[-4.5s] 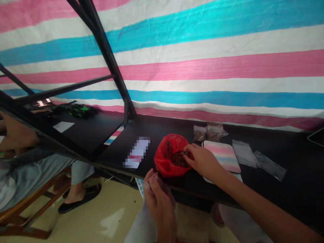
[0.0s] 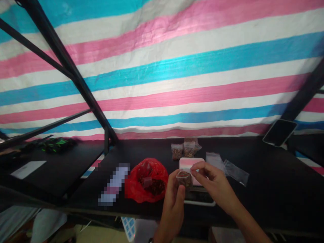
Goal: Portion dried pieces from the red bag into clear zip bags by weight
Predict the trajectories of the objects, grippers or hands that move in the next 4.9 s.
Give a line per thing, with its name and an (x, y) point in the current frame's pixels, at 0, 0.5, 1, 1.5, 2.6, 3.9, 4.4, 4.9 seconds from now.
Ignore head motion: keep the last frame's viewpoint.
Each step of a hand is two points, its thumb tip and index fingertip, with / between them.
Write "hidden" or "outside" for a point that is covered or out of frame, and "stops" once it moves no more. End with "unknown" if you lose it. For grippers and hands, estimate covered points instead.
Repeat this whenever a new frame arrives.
clear zip bag: (184, 180) (193, 153) (194, 166) (195, 170) (195, 170) (159, 183) (162, 186) (164, 182)
left hand: (181, 182)/(183, 170) (188, 148)/(193, 147) (187, 155)/(190, 160) (174, 155)/(178, 153) (177, 157)/(181, 157) (153, 184)/(154, 179) (157, 184)/(162, 179) (159, 181)/(159, 179)
right hand: (190, 171)/(190, 174) (200, 148)/(196, 149) (197, 154)/(195, 155) (214, 152)/(211, 151) (206, 154)/(202, 156) (157, 174)/(155, 175) (159, 176)/(157, 178) (162, 173)/(160, 173)

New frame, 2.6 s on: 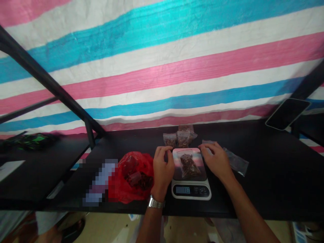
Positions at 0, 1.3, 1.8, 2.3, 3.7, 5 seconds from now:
clear zip bag: (189, 165) (148, 181) (153, 183) (154, 180) (184, 166) (184, 167)
left hand: (168, 151)/(173, 150) (140, 184)/(143, 176) (147, 182)/(153, 175) (147, 180)/(149, 175) (159, 153)/(165, 149) (153, 160)/(159, 163)
right hand: (201, 146)/(197, 148) (143, 175)/(142, 173) (147, 174)/(145, 176) (149, 172)/(148, 171) (209, 143)/(204, 146) (194, 152)/(192, 153)

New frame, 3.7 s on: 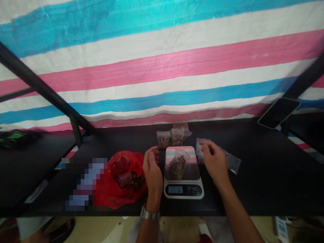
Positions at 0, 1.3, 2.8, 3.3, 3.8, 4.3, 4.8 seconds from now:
clear zip bag: (177, 165) (177, 166) (180, 133) (172, 137) (168, 140) (167, 141) (167, 142)
left hand: (151, 151)/(157, 148) (144, 160)/(151, 162) (177, 125)/(180, 127) (167, 131)/(170, 132) (165, 132)/(168, 134) (165, 134)/(168, 135) (165, 135)/(168, 136)
right hand: (203, 142)/(198, 144) (188, 151)/(185, 151) (183, 126)/(184, 112) (180, 127)/(180, 115) (174, 130)/(172, 117) (172, 133)/(168, 118) (171, 135)/(167, 120)

